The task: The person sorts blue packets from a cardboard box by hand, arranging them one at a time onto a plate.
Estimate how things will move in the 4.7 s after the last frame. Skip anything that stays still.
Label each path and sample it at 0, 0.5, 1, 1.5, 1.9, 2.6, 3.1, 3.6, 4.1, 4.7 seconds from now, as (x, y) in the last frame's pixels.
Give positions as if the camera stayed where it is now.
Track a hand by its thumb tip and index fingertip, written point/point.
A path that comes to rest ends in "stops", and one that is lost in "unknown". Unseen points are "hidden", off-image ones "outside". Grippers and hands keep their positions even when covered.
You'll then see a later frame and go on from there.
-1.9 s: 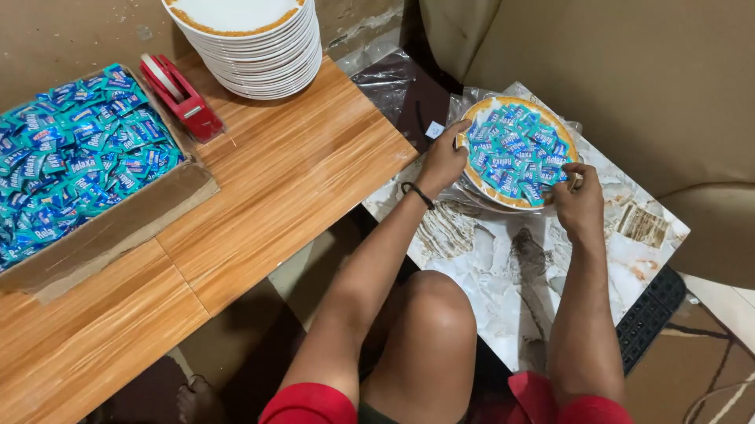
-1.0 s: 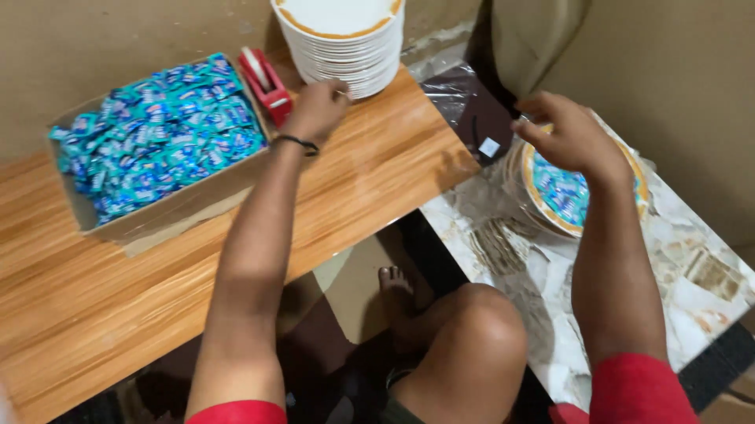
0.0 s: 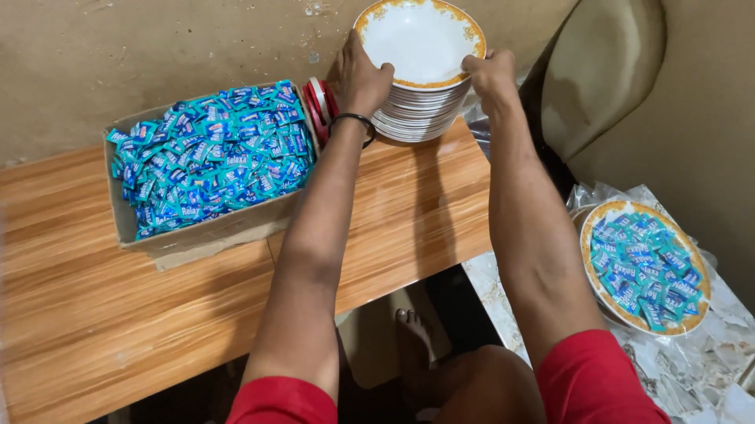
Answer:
white plate with gold rim: (420, 41) (339, 119) (266, 303) (259, 299) (249, 279) (255, 315) (260, 305) stops
left hand: (383, 67)/(352, 30) (256, 132)/(257, 87) (193, 334)/(201, 294) (195, 311)/(201, 282) (183, 291)/(185, 261) (190, 328)/(185, 292) (195, 317)/(192, 282) (159, 322)/(156, 290) outside outside
right hand: (468, 67)/(472, 62) (416, 128)/(415, 110) (318, 273)/(319, 243) (296, 284)/(299, 257) (286, 267)/(291, 240) (294, 306)/(299, 275) (296, 303)/(304, 261) (274, 284)/(276, 251) outside/(48, 408) outside

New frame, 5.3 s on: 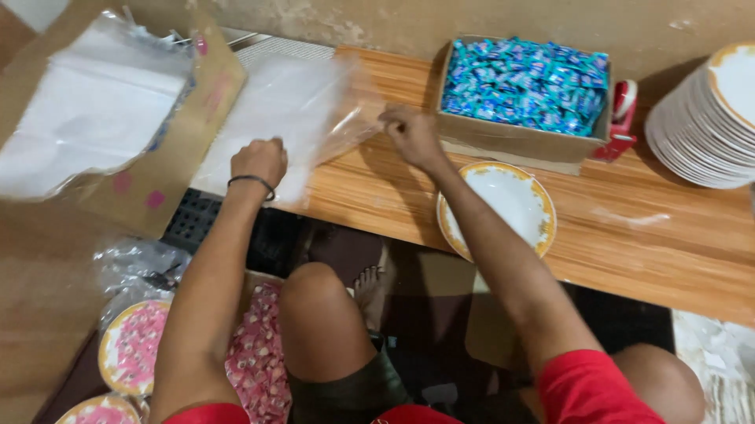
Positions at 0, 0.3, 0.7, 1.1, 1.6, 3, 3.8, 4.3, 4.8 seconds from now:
white plate with gold rim: (499, 213) (499, 213) (499, 213) (499, 213) (499, 213) (491, 227) (491, 228) (498, 220) (507, 205)
clear plastic bag: (321, 112) (463, 42) (540, 86) (524, 88) (518, 92) (508, 131) (509, 138) (505, 147) (507, 153)
left hand: (280, 154)/(279, 153) (401, 68)/(396, 50) (483, 125)/(479, 125) (474, 139)/(458, 128) (460, 152)/(456, 149) (452, 189)/(455, 187) (456, 194)/(457, 200) (462, 182)/(458, 197) (464, 192)/(460, 185)
right hand: (390, 124)/(377, 118) (501, 97)/(530, 90) (576, 150)/(585, 148) (550, 168)/(560, 156) (551, 175)/(553, 167) (544, 213)/(549, 208) (550, 214)/(550, 223) (546, 222)/(552, 210) (560, 213)/(572, 200)

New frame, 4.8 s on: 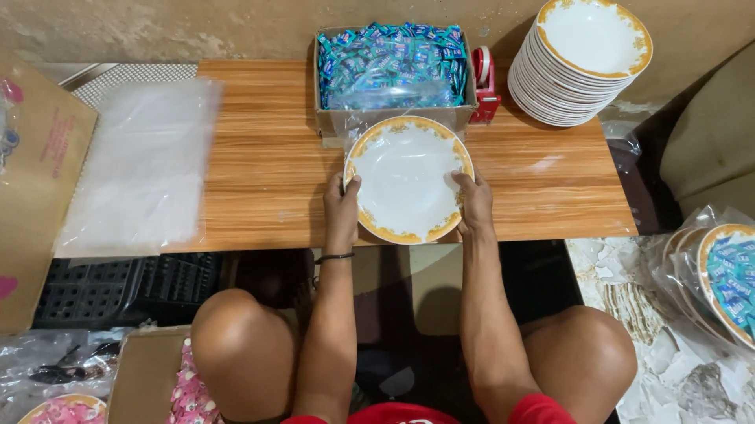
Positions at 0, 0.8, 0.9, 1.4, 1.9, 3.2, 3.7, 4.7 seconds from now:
white plate with gold rim: (408, 180) (402, 180) (404, 178) (423, 195) (445, 232) (400, 171) stops
clear plastic bag: (399, 130) (400, 137) (402, 138) (417, 147) (428, 184) (402, 157) (404, 156) (408, 150)
left hand: (359, 178)/(356, 172) (343, 176)/(351, 184) (343, 174)/(349, 187) (351, 203)/(329, 161) (329, 199)/(347, 187) (344, 174)/(343, 152) (345, 177)/(345, 155) (356, 98)/(343, 78)
right hand: (456, 176)/(465, 161) (450, 182)/(456, 174) (452, 180)/(462, 177) (495, 204)/(494, 168) (534, 216)/(515, 148) (453, 176)/(458, 144) (450, 175)/(455, 148) (449, 85)/(454, 68)

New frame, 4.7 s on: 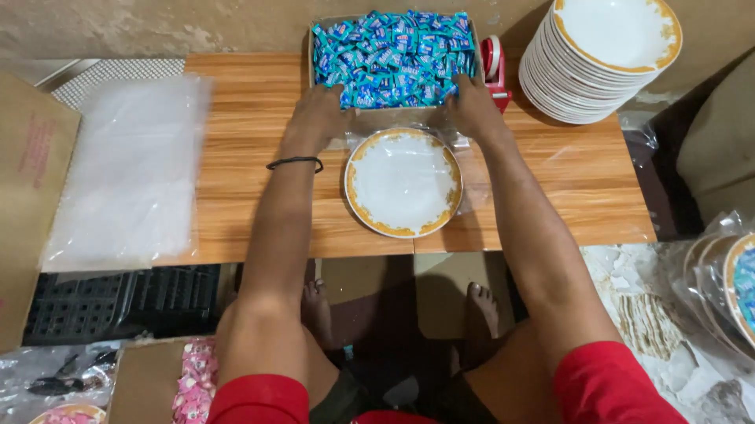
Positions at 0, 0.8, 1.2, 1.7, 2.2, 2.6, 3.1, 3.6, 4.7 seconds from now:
blue candy packet: hidden hidden (437, 92) (445, 85) (411, 143) (412, 204) (397, 216) (397, 216) hidden
blue candy packet: hidden hidden (441, 96) (450, 90) (420, 151) (419, 189) (412, 214) hidden (424, 186)
blue candy packet: hidden hidden (349, 93) (341, 94) (351, 102) (343, 97) (334, 84) (345, 133) (394, 175)
blue candy packet: hidden hidden (347, 94) (339, 94) (349, 102) (341, 100) (330, 86) (342, 131) (372, 205)
left hand: (353, 111)/(338, 90) (362, 108)/(360, 97) (356, 92)/(355, 86) (339, 97)/(348, 90) (349, 105)/(354, 103) (338, 104)/(348, 101) (330, 93)/(335, 81) (339, 124)/(339, 126) (369, 198)/(376, 199)
right hand: (451, 98)/(457, 79) (427, 108)/(427, 93) (434, 96)/(434, 90) (440, 91)/(443, 86) (427, 147)/(424, 150) (428, 195)/(423, 193) (423, 216)/(408, 209) (405, 216)/(399, 204) (398, 216)/(403, 192)

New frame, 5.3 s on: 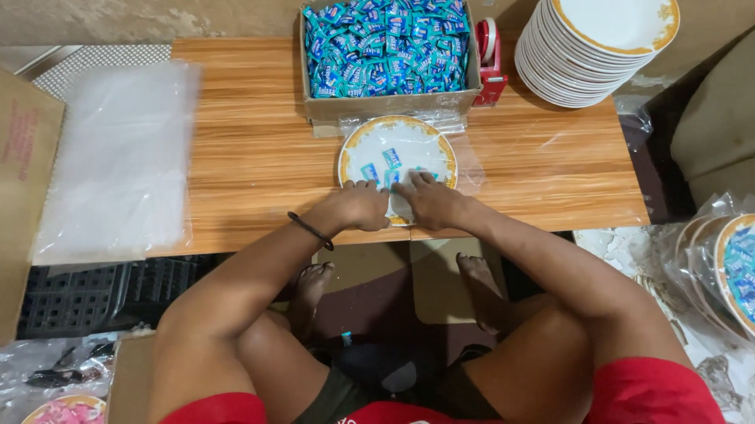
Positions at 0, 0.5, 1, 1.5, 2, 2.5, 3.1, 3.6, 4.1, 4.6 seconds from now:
blue candy packet: (393, 178) (406, 153) stops
blue candy packet: (425, 175) (418, 157) stops
blue candy packet: hidden hidden hidden hidden hidden hidden (449, 49) (450, 58) (447, 59) (429, 80)
blue candy packet: hidden hidden hidden hidden hidden hidden hidden (455, 59) (451, 62) (437, 78)
blue candy packet: hidden hidden hidden hidden hidden (349, 64) (345, 63) (327, 57) (328, 72) (347, 99)
blue candy packet: hidden hidden hidden hidden hidden hidden (344, 62) (324, 56) (324, 57) (336, 82)
left hand: (386, 221)/(378, 193) (385, 202)/(377, 180) (344, 101)/(347, 89) (365, 78)/(346, 56) (364, 81)/(365, 71) (348, 74)/(357, 66) (342, 67)/(357, 59) (332, 66)/(341, 52) (325, 58)/(327, 52) (342, 102)/(352, 88)
right hand: (408, 220)/(393, 184) (402, 199)/(401, 171) (438, 110)/(429, 102) (426, 67)/(440, 35) (420, 78)/(413, 68) (418, 82)/(415, 48) (445, 52)/(444, 43) (440, 66)/(444, 61) (442, 58)/(446, 53) (440, 86)/(437, 71)

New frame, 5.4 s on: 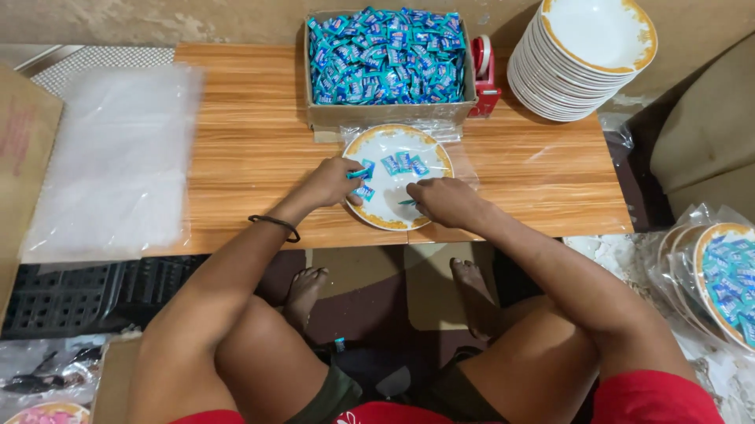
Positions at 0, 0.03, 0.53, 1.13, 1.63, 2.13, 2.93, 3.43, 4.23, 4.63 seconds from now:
blue candy packet: (408, 203) (411, 202) (400, 199) (398, 200) (402, 202) (405, 200) (386, 207) stops
blue candy packet: (425, 154) (424, 156) (419, 193) hidden hidden hidden hidden (404, 205) stops
blue candy packet: (357, 174) (357, 174) (355, 176) (354, 177) (356, 178) (359, 178) (360, 180) (364, 185) (373, 188) (377, 207)
left hand: (357, 183)/(364, 175) (356, 183)/(364, 175) (355, 184)/(362, 177) (354, 185)/(361, 178) (356, 186)/(361, 180) (355, 185)/(361, 180) (355, 187)/(364, 182) (363, 192)/(370, 184) (361, 191)/(361, 193) (360, 199)/(362, 199)
right hand: (422, 205)/(422, 198) (421, 206)/(422, 199) (422, 193)/(422, 188) (415, 209)/(403, 200) (407, 208)/(399, 192) (410, 207)/(403, 191) (410, 203)/(399, 191) (422, 209)/(404, 191) (413, 214)/(401, 183) (416, 211)/(400, 191)

